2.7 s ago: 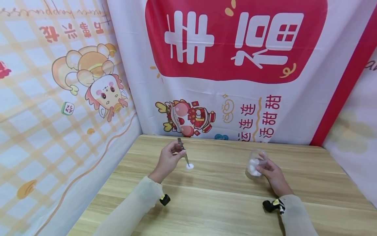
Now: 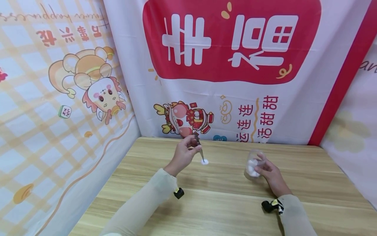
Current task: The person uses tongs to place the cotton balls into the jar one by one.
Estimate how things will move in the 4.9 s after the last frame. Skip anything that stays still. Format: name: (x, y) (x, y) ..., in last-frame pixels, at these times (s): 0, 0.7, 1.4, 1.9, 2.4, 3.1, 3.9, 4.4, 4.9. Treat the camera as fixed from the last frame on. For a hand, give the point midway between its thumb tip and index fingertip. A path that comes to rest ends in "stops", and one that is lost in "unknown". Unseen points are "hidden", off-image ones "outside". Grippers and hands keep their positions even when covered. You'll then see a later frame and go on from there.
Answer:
metal tweezers: (200, 147) (205, 145) (211, 145) (213, 144) (219, 142) (227, 140) (237, 139) (242, 138) (249, 138)
white cotton ball: (204, 162) (210, 160) (215, 159) (218, 159) (224, 157) (231, 156) (241, 155) (246, 154) (253, 154)
left hand: (198, 142) (204, 140) (209, 139) (212, 139) (218, 137) (226, 136) (235, 135) (241, 134) (248, 134)

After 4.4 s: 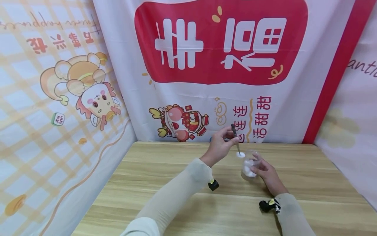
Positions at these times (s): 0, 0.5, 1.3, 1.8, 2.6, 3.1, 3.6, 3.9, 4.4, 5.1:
metal tweezers: (236, 139) (243, 138) (248, 138) (247, 139) (248, 142) (247, 142) (242, 141) (238, 140) (231, 143) (225, 144)
white cotton ball: (241, 155) (248, 155) (252, 154) (251, 155) hidden hidden hidden hidden hidden hidden
left hand: (235, 135) (242, 135) (246, 134) (247, 135) (246, 136) (246, 136) (241, 136) (236, 136) (230, 138) (224, 139)

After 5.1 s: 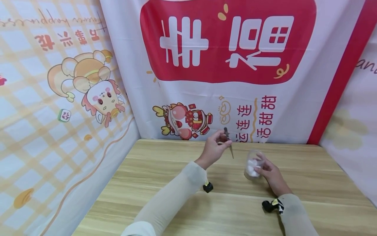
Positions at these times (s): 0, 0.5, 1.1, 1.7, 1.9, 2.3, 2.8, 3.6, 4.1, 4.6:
metal tweezers: (229, 143) (223, 146) (218, 148) (211, 150) (208, 150) (205, 152) (200, 153) (193, 156) (189, 158) (186, 162)
left hand: (228, 138) (222, 141) (217, 142) (209, 144) (207, 145) (203, 146) (200, 147) (192, 150) (188, 152) (186, 156)

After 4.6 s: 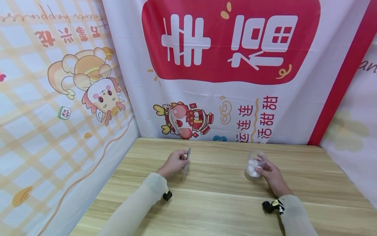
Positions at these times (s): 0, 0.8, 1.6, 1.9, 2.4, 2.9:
metal tweezers: (187, 162) (180, 166) (179, 169) stops
left hand: (187, 156) (180, 162) (179, 165) (179, 166) (180, 165) (176, 162)

